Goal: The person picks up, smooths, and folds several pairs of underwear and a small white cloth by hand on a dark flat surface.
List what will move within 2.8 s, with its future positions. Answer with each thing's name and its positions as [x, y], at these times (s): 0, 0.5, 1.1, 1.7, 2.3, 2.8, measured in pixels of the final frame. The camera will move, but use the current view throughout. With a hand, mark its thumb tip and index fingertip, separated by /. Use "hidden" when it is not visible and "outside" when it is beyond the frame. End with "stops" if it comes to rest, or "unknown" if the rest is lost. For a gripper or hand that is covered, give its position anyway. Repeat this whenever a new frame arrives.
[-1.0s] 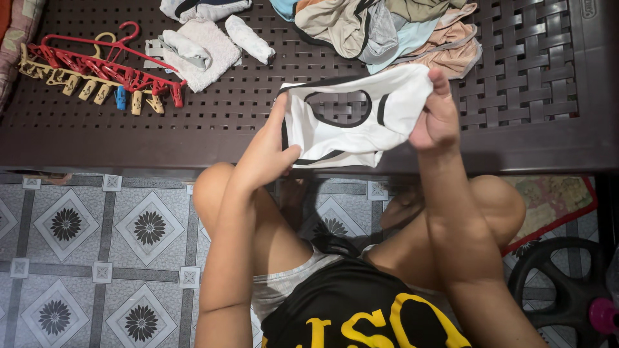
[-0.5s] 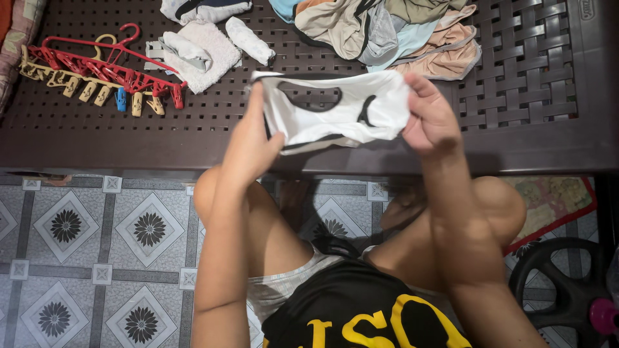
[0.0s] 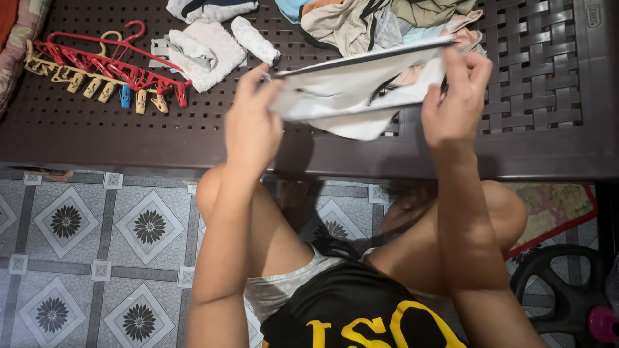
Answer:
white underwear with black trim: [358, 92] [357, 95] [352, 110] [369, 90] [359, 164] [342, 137]
left hand: [265, 109]/[276, 82] [275, 97]/[266, 87] [251, 93]/[259, 82] [275, 128]/[283, 115] [361, 117]/[366, 100] [294, 82]/[293, 80]
right hand: [442, 90]/[444, 60] [451, 79]/[448, 72] [435, 102]/[437, 93] [456, 62]/[454, 55] [363, 128]/[363, 107] [370, 136]/[368, 119]

